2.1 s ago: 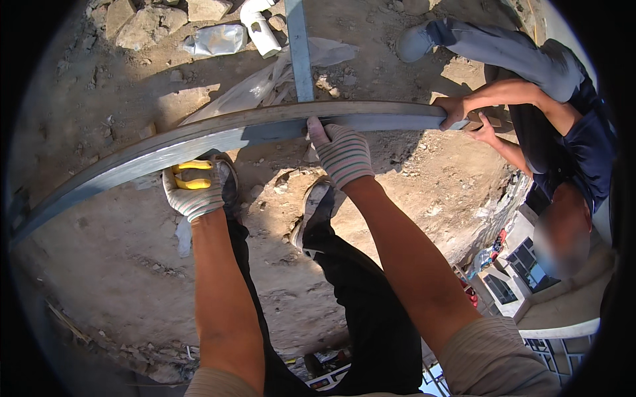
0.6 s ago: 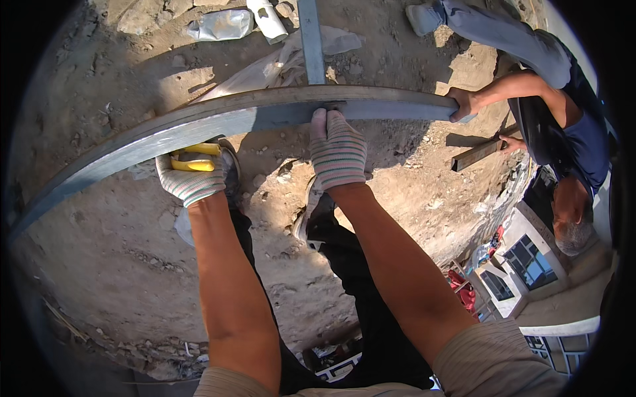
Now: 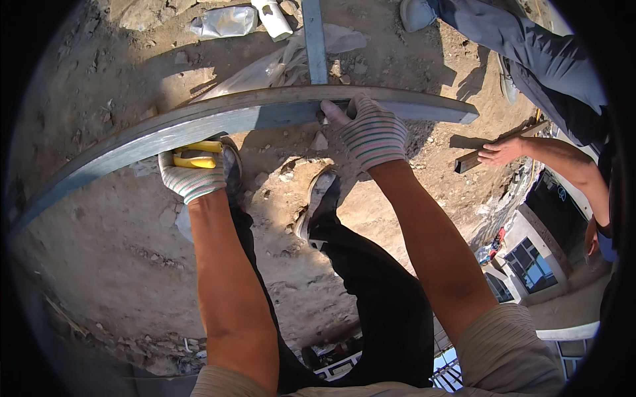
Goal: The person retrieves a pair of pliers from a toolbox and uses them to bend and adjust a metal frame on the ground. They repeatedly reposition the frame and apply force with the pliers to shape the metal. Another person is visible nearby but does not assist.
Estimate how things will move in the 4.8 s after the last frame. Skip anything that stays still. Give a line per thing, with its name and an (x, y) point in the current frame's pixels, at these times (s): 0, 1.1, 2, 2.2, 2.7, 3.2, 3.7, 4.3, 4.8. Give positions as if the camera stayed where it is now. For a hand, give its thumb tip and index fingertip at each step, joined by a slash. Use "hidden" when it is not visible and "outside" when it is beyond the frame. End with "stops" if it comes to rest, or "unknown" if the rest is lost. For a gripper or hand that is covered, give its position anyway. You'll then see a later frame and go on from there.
yellow-handled pliers: (193, 155) (195, 155) (194, 154) (194, 153) (194, 154) (193, 155) (194, 152) (193, 153) (193, 187)
left hand: (167, 144)/(174, 127) (167, 147)/(175, 131) (166, 145)/(175, 129) (166, 145)/(174, 130) (168, 147)/(176, 129) (167, 146)/(176, 129) (169, 145)/(178, 129) (165, 146)/(176, 130) (173, 179)/(188, 174)
right hand: (324, 112)/(355, 119) (310, 49)/(310, 37) (319, 117)/(327, 122) (321, 115)/(326, 127) (322, 111)/(324, 122) (321, 112)/(329, 118) (321, 107)/(324, 117) (323, 107)/(307, 124) (296, 174)/(293, 188)

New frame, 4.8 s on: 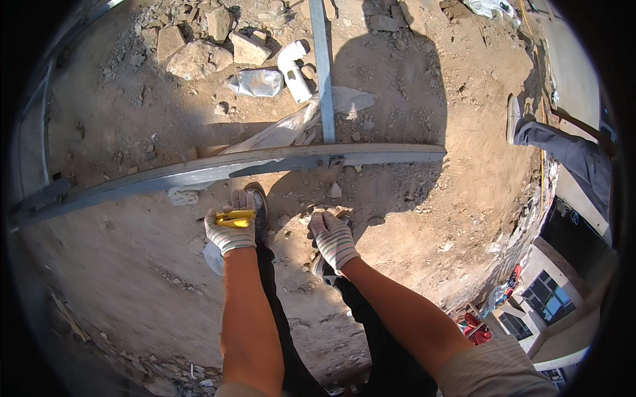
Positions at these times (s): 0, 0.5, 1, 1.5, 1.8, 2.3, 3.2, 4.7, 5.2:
yellow-handled pliers: (229, 218) (304, 325) (386, 357) (529, 297) (528, 274) (571, 79) hidden hidden hidden
left hand: (212, 210)/(226, 208) (305, 305)/(313, 309) (338, 394)/(341, 374) outside outside unknown
right hand: (313, 214)/(311, 226) (310, 343)/(308, 317) (395, 381)/(406, 356) (516, 326)/(510, 321) (518, 296)/(508, 296) (577, 102)/(573, 109) unknown

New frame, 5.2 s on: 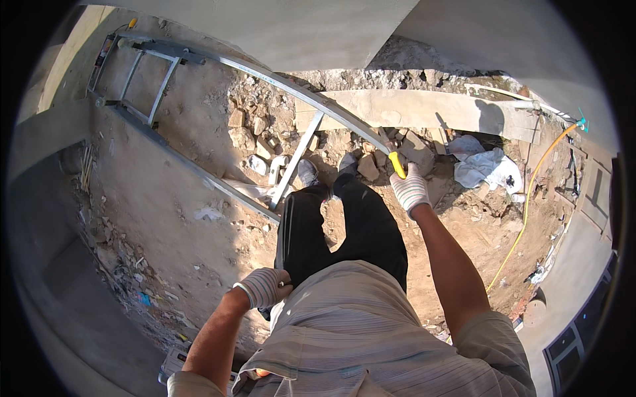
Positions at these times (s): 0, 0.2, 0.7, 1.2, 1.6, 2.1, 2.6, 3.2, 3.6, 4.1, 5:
yellow-handled pliers: (394, 158) (379, 146) (344, 114) (346, 109) (337, 111) (335, 108) (337, 108) (338, 110) (344, 108) (349, 106) (337, 110)
left hand: (290, 285)/(284, 282) (294, 237)/(288, 240) (305, 144)/(300, 146) (331, 126)/(325, 126) (344, 149)/(350, 144) (340, 143)/(338, 142) (338, 143)/(337, 140) (337, 140)/(334, 139) (335, 140)/(332, 139) (335, 140)/(332, 138) (333, 134)/(333, 133)
right hand: (395, 175)/(408, 167) (382, 162)/(396, 155) (348, 123)/(354, 121) (347, 122)/(351, 119) (342, 123)/(346, 119) (341, 122)/(346, 118) (344, 121)/(347, 114) (342, 123)/(346, 113) (353, 118)/(350, 109) (354, 110)/(355, 105) (341, 125)/(348, 116)

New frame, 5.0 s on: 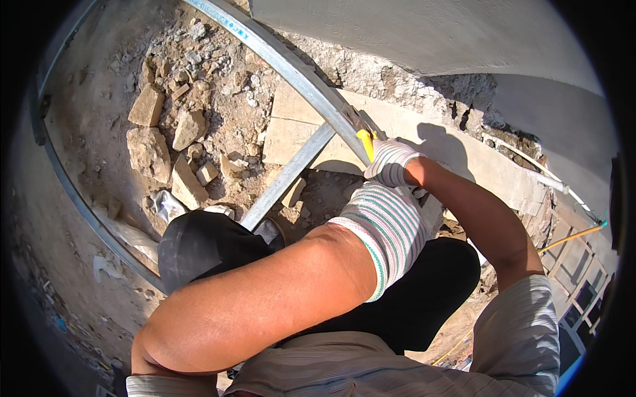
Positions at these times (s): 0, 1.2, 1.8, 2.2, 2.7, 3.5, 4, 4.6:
yellow-handled pliers: (364, 135) (379, 132) (374, 135) (371, 132) (381, 126) (383, 128) (381, 132) (373, 135)
right hand: (370, 173)/(380, 154) (392, 155)/(386, 129) (386, 163)/(386, 140) (384, 165)/(389, 148) (394, 146)/(387, 126) (394, 155)/(392, 130) (390, 154)/(387, 136) (386, 166)/(388, 152)

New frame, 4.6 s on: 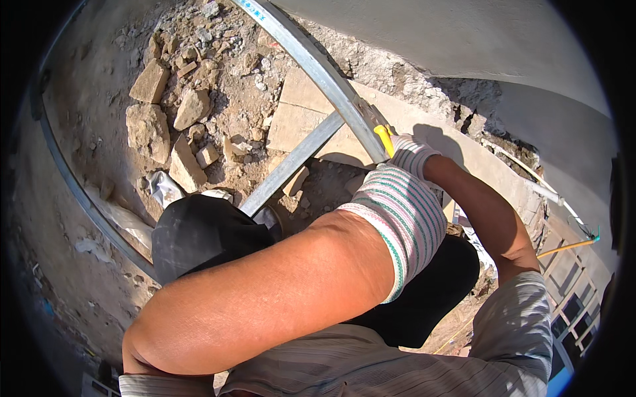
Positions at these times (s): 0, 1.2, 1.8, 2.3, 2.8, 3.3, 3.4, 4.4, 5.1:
left hand: (412, 226)/(405, 215) (406, 224)/(399, 212) (412, 229)/(397, 218) (417, 225)/(407, 218) (415, 221)/(407, 215) (416, 225)/(407, 217) (416, 227)/(406, 217) (420, 229)/(405, 217) (424, 233)/(406, 223)
right hand: (391, 162)/(394, 148) (389, 154)/(395, 153) (393, 136)/(394, 139) (389, 162)/(395, 156) (392, 155)/(391, 136) (392, 162)/(395, 151) (393, 158)/(395, 145) (397, 131)/(397, 122) (399, 137)/(399, 131)

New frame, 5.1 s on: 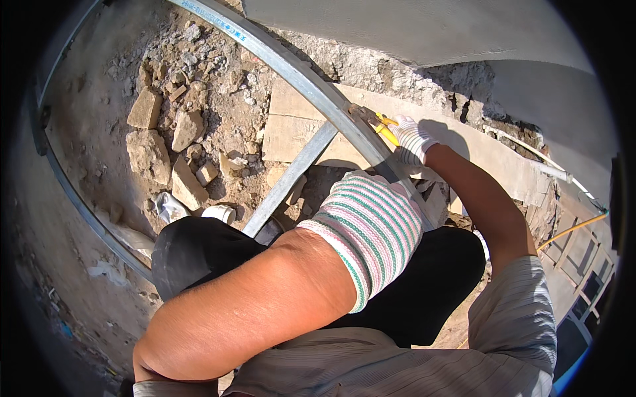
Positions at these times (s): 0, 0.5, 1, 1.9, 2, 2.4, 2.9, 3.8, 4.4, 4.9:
yellow-handled pliers: (382, 125) (372, 134) (375, 133) (373, 138) (377, 134) (375, 133) (382, 123) (382, 116) (348, 90) (321, 40)
left hand: (412, 229)/(393, 220) (409, 230)/(393, 221) (413, 228)/(395, 219) (413, 228)/(396, 221) (413, 228)/(395, 221) (413, 227)/(397, 216) (407, 229)/(396, 212) (403, 225)/(387, 208) (393, 102)/(325, 97) (354, 34)/(351, 58)
right hand: (392, 134)/(391, 128) (391, 158)/(392, 147) (389, 158)/(392, 148) (386, 167)/(390, 153) (390, 156)/(391, 141) (387, 146)/(392, 144) (394, 131)/(395, 125) (398, 124)/(394, 113) (366, 133)/(356, 110) (380, 98)/(369, 96)

